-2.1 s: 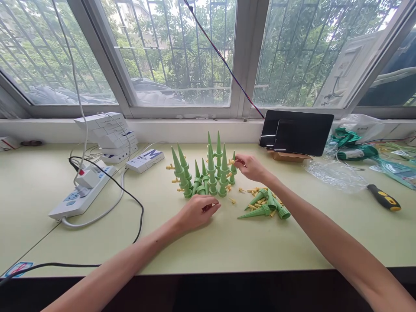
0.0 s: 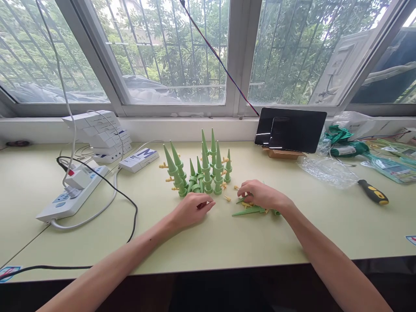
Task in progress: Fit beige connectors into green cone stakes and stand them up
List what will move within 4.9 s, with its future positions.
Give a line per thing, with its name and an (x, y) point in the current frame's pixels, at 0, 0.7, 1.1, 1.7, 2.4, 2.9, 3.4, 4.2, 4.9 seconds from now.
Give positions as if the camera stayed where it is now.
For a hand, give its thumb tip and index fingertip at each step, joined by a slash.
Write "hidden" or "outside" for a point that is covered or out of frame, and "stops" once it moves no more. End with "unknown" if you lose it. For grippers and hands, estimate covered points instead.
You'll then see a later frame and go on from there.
green cone stake: (246, 198) (238, 197) (231, 194) (224, 200) (216, 201) (215, 200) (216, 202) (214, 202) (213, 199)
left hand: (213, 202)/(210, 209) (213, 202)/(211, 209) (213, 202)/(211, 208) (216, 206)/(217, 200) (216, 208)/(209, 211) (216, 208)/(209, 210) (213, 201)/(212, 198) (213, 201)/(207, 205) (212, 199)/(212, 202)
right hand: (248, 199)/(240, 202) (238, 199)/(231, 201) (230, 194)/(223, 195) (226, 191)/(225, 192) (221, 200)/(219, 195) (226, 204)/(221, 202) (240, 184)/(236, 185) (237, 193)/(235, 195) (238, 191)/(234, 193)

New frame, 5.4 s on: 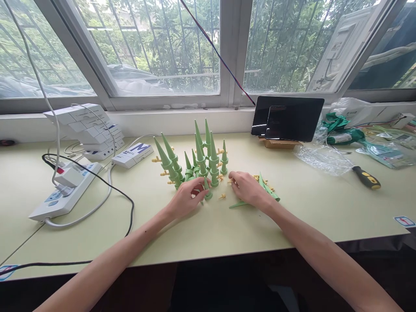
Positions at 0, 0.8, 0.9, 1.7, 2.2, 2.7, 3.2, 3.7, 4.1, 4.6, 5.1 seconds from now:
beige connector: (229, 181) (225, 182) (223, 183) (217, 192) stops
left hand: (209, 191)/(210, 188) (209, 191)/(211, 189) (210, 192)/(211, 189) (210, 194)/(211, 193) stops
right hand: (235, 182)/(229, 182) (228, 181)/(225, 186) (226, 182)/(224, 188) (221, 190)/(218, 193) (221, 193)/(220, 195) stops

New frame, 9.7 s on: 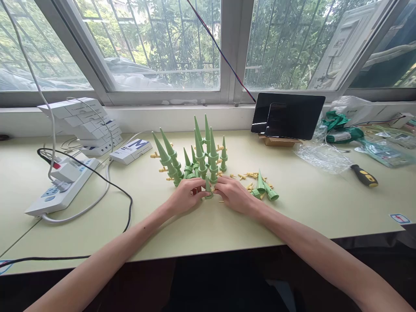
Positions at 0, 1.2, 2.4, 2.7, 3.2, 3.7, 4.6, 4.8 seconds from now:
beige connector: (222, 201) (222, 201) (222, 201) (222, 201) (222, 201) (222, 201) (216, 197) (213, 194)
left hand: (209, 192)/(208, 194) (210, 192)/(207, 195) (209, 192)/(207, 195) (210, 193)/(207, 194) (211, 191)/(208, 185) (190, 172)/(199, 183) (201, 188)/(198, 196) (205, 191)/(201, 198)
right hand: (215, 190)/(218, 196) (215, 190)/(218, 196) (214, 192)/(216, 194) (222, 180)/(220, 183) (222, 186)/(225, 192) (221, 194)/(229, 196) (218, 198)/(221, 200) (214, 197)/(217, 198)

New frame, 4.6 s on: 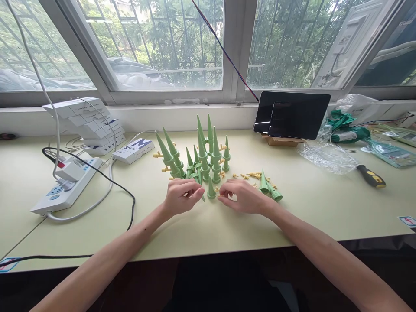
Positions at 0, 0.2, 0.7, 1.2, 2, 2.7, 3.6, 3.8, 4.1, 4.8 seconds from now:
beige connector: (219, 197) (216, 194) (213, 193) (214, 192) (223, 179) (225, 183) (223, 186) (222, 189) stops
left hand: (204, 188)/(201, 196) (208, 191)/(204, 198) (212, 194)/(211, 199) (212, 192)/(212, 197) (202, 180)/(198, 190) (211, 188)/(208, 185) (212, 190)/(204, 193) (212, 192)/(203, 195) (212, 191)/(205, 195) (213, 193)/(210, 195)
right hand: (221, 198)/(224, 200) (217, 196)/(220, 198) (216, 195)/(217, 196) (218, 193)/(215, 194) (225, 183)/(224, 185) (229, 188)/(227, 191) (227, 191)/(227, 196) (225, 190)/(223, 193) (224, 191)/(221, 192) (222, 191)/(220, 194)

